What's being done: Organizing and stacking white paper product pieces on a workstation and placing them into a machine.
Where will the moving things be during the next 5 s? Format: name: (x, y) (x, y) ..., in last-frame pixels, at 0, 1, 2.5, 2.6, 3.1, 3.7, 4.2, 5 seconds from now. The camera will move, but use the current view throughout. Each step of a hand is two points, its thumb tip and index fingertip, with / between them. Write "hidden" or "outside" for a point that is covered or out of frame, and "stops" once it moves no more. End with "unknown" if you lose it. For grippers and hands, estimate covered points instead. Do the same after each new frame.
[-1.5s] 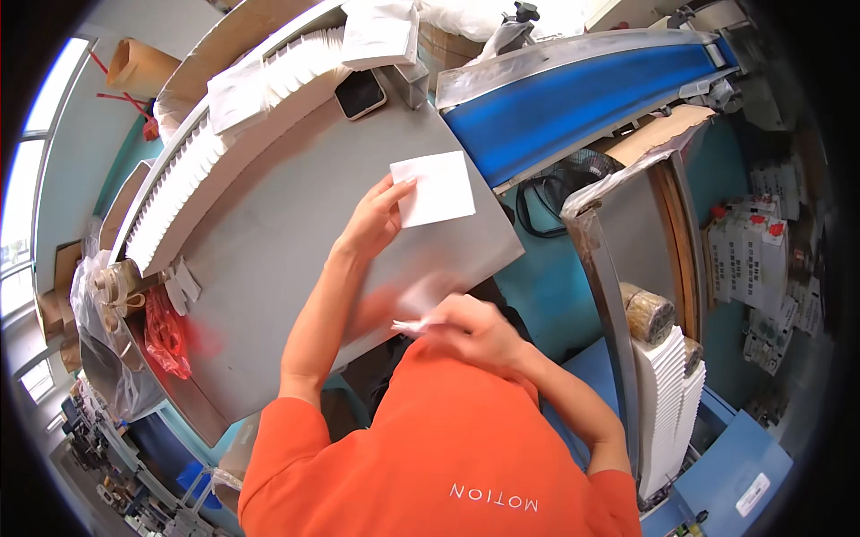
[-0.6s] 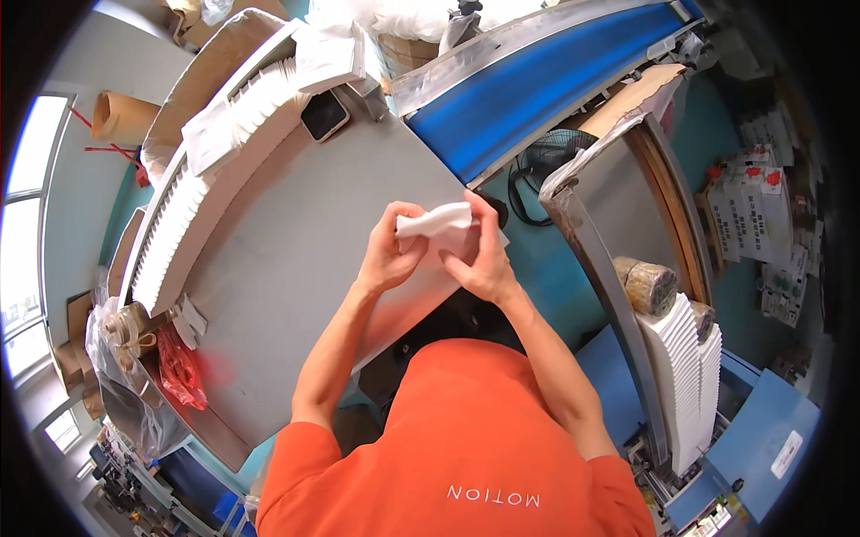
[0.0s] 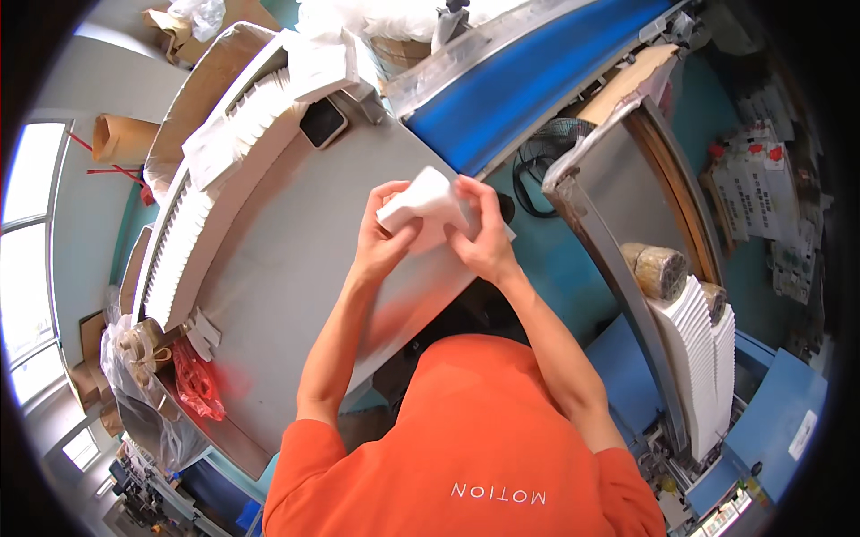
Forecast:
small white napkin stack: (426, 208) (473, 178) hidden hidden hidden hidden hidden hidden
small white napkin bundle: hidden hidden hidden hidden (618, 395) (167, 446) (184, 315) (217, 322)
left hand: (416, 226)/(408, 195) (464, 193)/(471, 188) (651, 319)/(671, 322) (655, 324)/(676, 326) (555, 267)/(553, 253) (234, 338)/(239, 304) (255, 266)/(246, 260) (265, 290)/(270, 278)
right hand: (449, 226)/(461, 191) (489, 249)/(498, 268) (660, 333)/(672, 332) (671, 335)/(682, 337) (556, 261)/(563, 245) (230, 272)/(217, 270) (294, 179)/(276, 189) (225, 130)/(226, 118)

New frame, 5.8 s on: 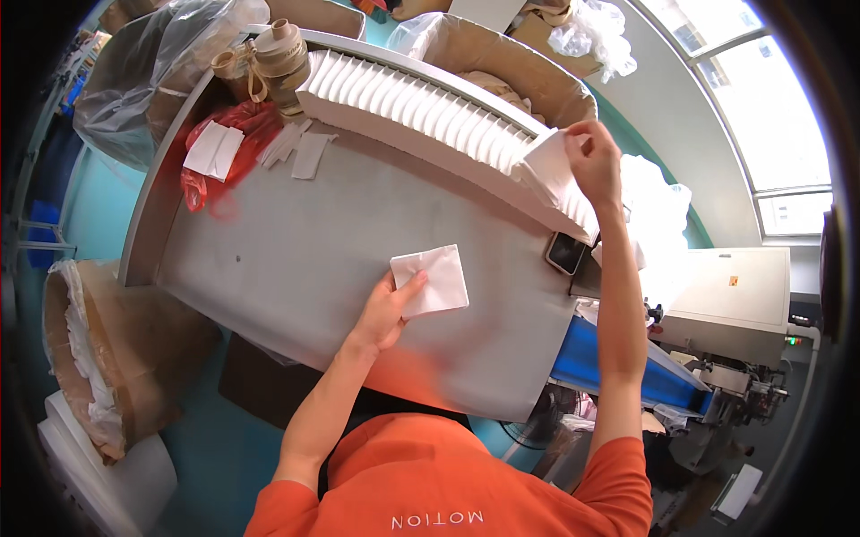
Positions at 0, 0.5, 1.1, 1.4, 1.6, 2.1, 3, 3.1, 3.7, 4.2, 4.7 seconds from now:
small white napkin bundle: (430, 281) (522, 304) (581, 336) (637, 378) (637, 378) (637, 378) hidden hidden hidden hidden hidden
creased white napkin: (212, 149) (212, 149) (212, 149) (212, 149) (212, 149) (195, 165) (205, 275) (116, 325) hidden hidden hidden
loose white napkin pile: (548, 168) (548, 168) (548, 168) (548, 168) (548, 168) (554, 131) (631, 247) (620, 247) (519, 207) (427, 227) (440, 228)
left hand: (419, 272)/(423, 265) (456, 251)/(486, 255) (479, 301)/(471, 271) (300, 152)/(236, 126) (319, 171)/(291, 139) (200, 158)/(189, 157) (204, 266)/(213, 254) (117, 310)/(123, 301) (112, 292)/(130, 274) (351, 242)/(356, 221) (422, 238)/(406, 235)
right hand: (565, 138)/(569, 135) (514, 308)/(520, 306) (573, 345)/(567, 345) (573, 283)/(617, 273) (529, 206)/(569, 153) (555, 159)/(554, 146) (632, 246)/(638, 234) (629, 241)/(635, 233) (564, 196)/(552, 182) (443, 211)/(417, 201) (482, 222)/(440, 204)

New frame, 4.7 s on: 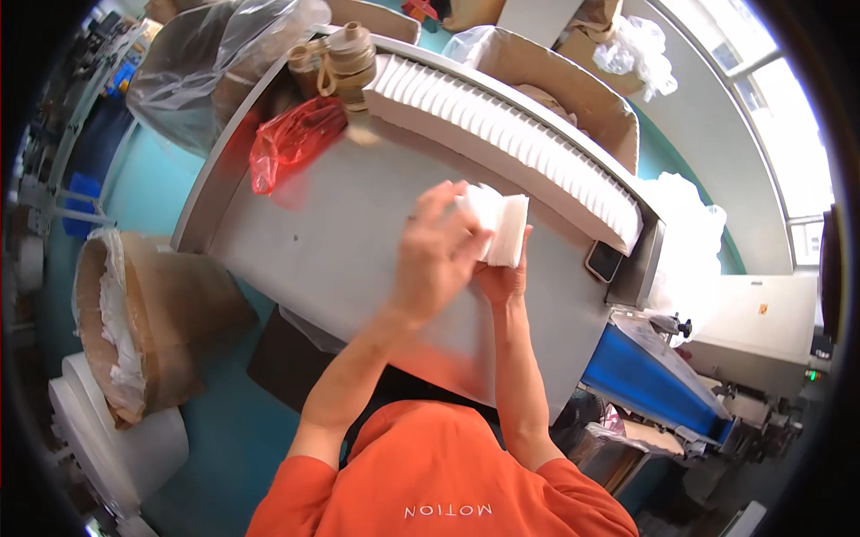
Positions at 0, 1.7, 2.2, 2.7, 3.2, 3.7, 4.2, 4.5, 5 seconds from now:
loose white napkin pile: (494, 226) (523, 126) stops
long row of folded white napkins: hidden hidden outside outside outside outside (471, 354) (493, 314) (487, 294)
left hand: (481, 229)/(467, 225) (55, 371)/(54, 375) (569, 368)/(584, 360) (600, 475)/(601, 472) (580, 493)/(581, 476) (580, 500)/(597, 474) (378, 384)/(360, 342) (424, 396)/(410, 368) (441, 352)/(423, 317)
right hand: (532, 225)/(495, 206) (548, 128)/(574, 121) (535, 432)/(538, 432) outside outside outside (533, 348)/(570, 306) (511, 243)/(539, 207) (577, 483)/(594, 493)

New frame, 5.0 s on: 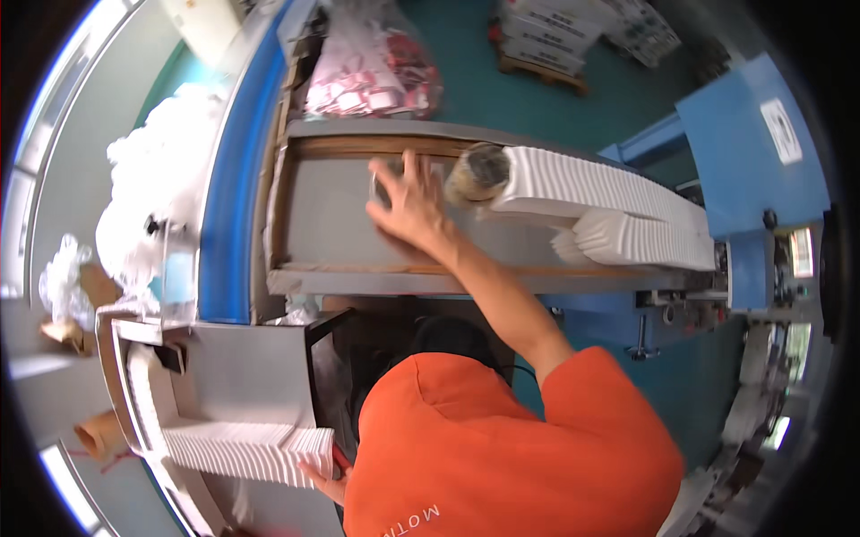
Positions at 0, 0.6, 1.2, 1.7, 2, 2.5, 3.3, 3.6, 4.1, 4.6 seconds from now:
tape-wrapped cylindrical weight: (394, 191) (559, 243) (550, 239) (550, 239) (550, 239) (550, 239) (550, 239) hidden hidden hidden
left hand: (304, 460)/(301, 459) (314, 462)/(295, 454) (316, 466)/(298, 457) (311, 468)/(301, 459) (305, 464)/(306, 458) (304, 468)/(312, 454) (191, 421)/(186, 439) (250, 491)/(264, 511) (273, 511)/(285, 534) (273, 504)/(279, 529)
right hand: (380, 208)/(387, 166) (535, 230)/(586, 231) (576, 213)/(586, 219) (565, 242)/(577, 252) (571, 234)/(583, 239) (350, 394)/(355, 345) (318, 420)/(327, 394) (262, 355)/(254, 324) (238, 340)/(248, 326) (231, 325)/(241, 320)

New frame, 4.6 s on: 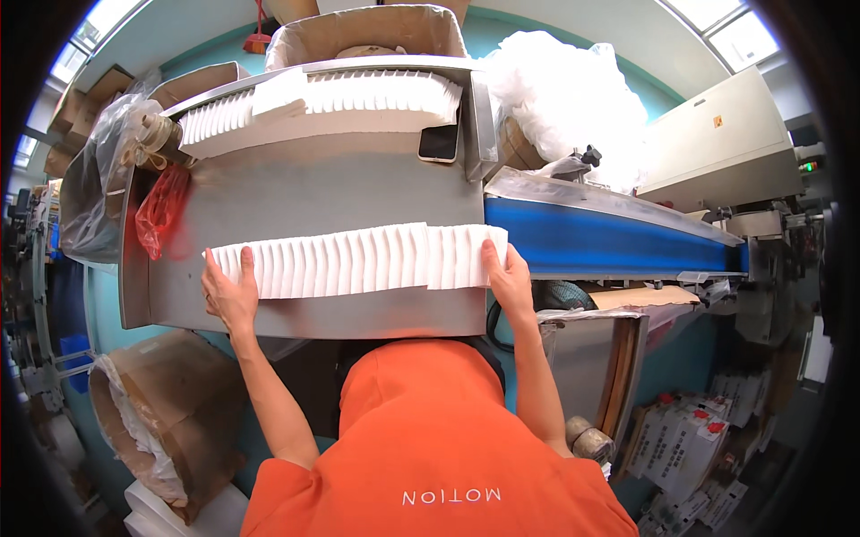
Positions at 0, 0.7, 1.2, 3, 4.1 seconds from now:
small white napkin stack: (493, 255) (538, 228) (538, 228) (538, 228) hidden
small white napkin stack: hidden (489, 252) (535, 226) stops
small white napkin stack: hidden hidden (485, 248) (653, 235) (653, 235)
small white napkin stack: hidden hidden hidden (478, 257) (610, 229)
left hand: (246, 252)/(205, 250) (249, 247)/(212, 248) (257, 245)/(218, 245) (275, 236)/(236, 228) (292, 234)/(252, 222)
right hand: (488, 244)/(482, 245) (485, 245)/(471, 245) (480, 248)/(472, 245) (481, 237)/(464, 236) (492, 244)/(486, 248)

